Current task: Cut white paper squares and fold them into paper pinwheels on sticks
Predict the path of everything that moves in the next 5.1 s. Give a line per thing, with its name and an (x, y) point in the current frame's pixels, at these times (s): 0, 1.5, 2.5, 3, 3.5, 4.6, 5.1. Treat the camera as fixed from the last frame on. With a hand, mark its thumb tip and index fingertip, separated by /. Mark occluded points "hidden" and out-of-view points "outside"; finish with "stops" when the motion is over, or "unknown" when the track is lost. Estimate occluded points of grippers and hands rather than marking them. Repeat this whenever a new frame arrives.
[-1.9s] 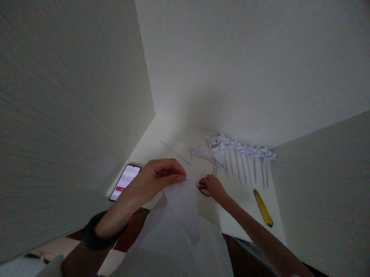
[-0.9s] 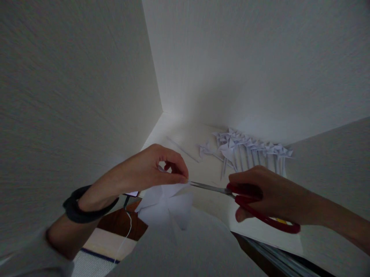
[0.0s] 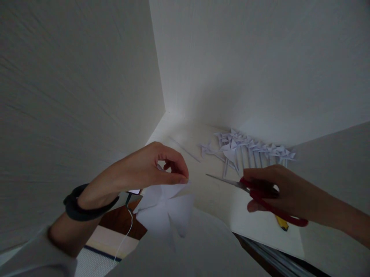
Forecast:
red-handled scissors: (254, 192) (265, 223) (261, 223) (271, 222) (235, 231) (228, 230) (228, 231)
slit white paper square: (165, 203) (172, 188) (170, 194) (169, 174) (175, 163) (175, 157) (175, 158)
left hand: (187, 181)/(183, 185) (179, 174)/(180, 169) (181, 180)/(181, 174) (177, 160)/(175, 159) (174, 149)/(171, 147) (172, 144)/(164, 148) (172, 145)/(165, 149)
right hand: (236, 207)/(257, 196) (250, 241)/(269, 233) (249, 236)/(273, 229) (261, 242)/(261, 232) (217, 241)/(230, 243) (210, 243)/(228, 245) (208, 241)/(228, 244)

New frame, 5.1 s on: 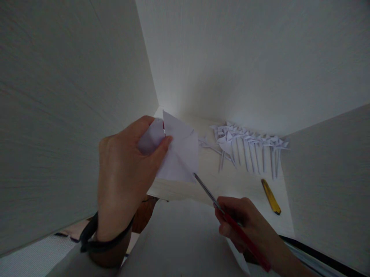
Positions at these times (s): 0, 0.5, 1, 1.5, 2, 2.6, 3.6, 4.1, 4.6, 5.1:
red-handled scissors: (226, 216) (228, 214) (230, 213) (221, 203) (226, 186) (228, 183) (208, 201) (208, 202) (209, 203) (210, 177)
slit white paper square: (171, 149) (171, 148) (171, 146) (187, 143) (195, 139) (193, 136) (188, 132) (188, 132) (188, 131) (192, 135)
left hand: (168, 136)/(161, 140) (166, 136)/(161, 139) (165, 137)/(159, 139) (189, 141)/(185, 133) (197, 140)/(194, 139) (199, 142)/(193, 133) (196, 137)/(188, 129) (196, 138)/(188, 129) (196, 137)/(187, 127) (199, 141)/(190, 130)
right hand: (208, 227)/(226, 228) (210, 223)/(226, 228) (217, 228)/(223, 221) (220, 199)/(218, 216) (210, 188)/(212, 187) (231, 183)/(215, 194) (197, 201)/(209, 210) (197, 201)/(207, 209) (195, 202)/(209, 213) (209, 174)/(210, 169)

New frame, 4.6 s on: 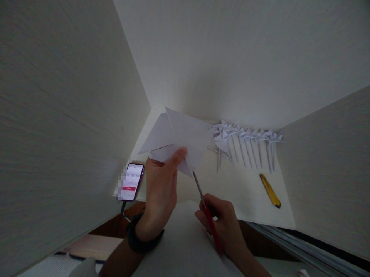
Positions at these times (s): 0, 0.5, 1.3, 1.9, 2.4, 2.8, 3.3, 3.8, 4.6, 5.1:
red-handled scissors: (206, 209) (208, 178) stops
slit white paper square: (176, 140) (182, 143) (180, 144) (181, 145) (186, 152) (193, 159) (200, 171) (194, 165) stops
left hand: (185, 145)/(176, 136) (189, 149)/(180, 138) (188, 152)/(183, 147) (188, 153)/(186, 153) (194, 162)/(189, 160) (193, 162)/(191, 156) (201, 170)/(198, 159) (194, 164)/(191, 160) unknown
right hand: (192, 210)/(207, 220) (207, 175)/(208, 170) (193, 173)/(193, 168) (197, 172)/(196, 175) (196, 156)/(197, 161) (227, 153)/(224, 148) (232, 188)/(229, 190) (219, 169)/(228, 170) (230, 175)/(226, 176) (230, 175)/(227, 177)

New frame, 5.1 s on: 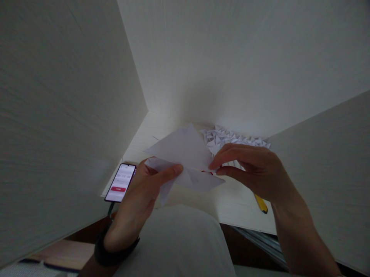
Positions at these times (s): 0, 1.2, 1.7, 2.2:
left hand: (185, 164)/(182, 156) (190, 175)/(191, 177) (187, 173)/(184, 173) (187, 170)/(186, 174)
right hand: (214, 172)/(211, 173) (190, 173)/(192, 162) (200, 150)/(202, 139) (201, 148)/(203, 150)

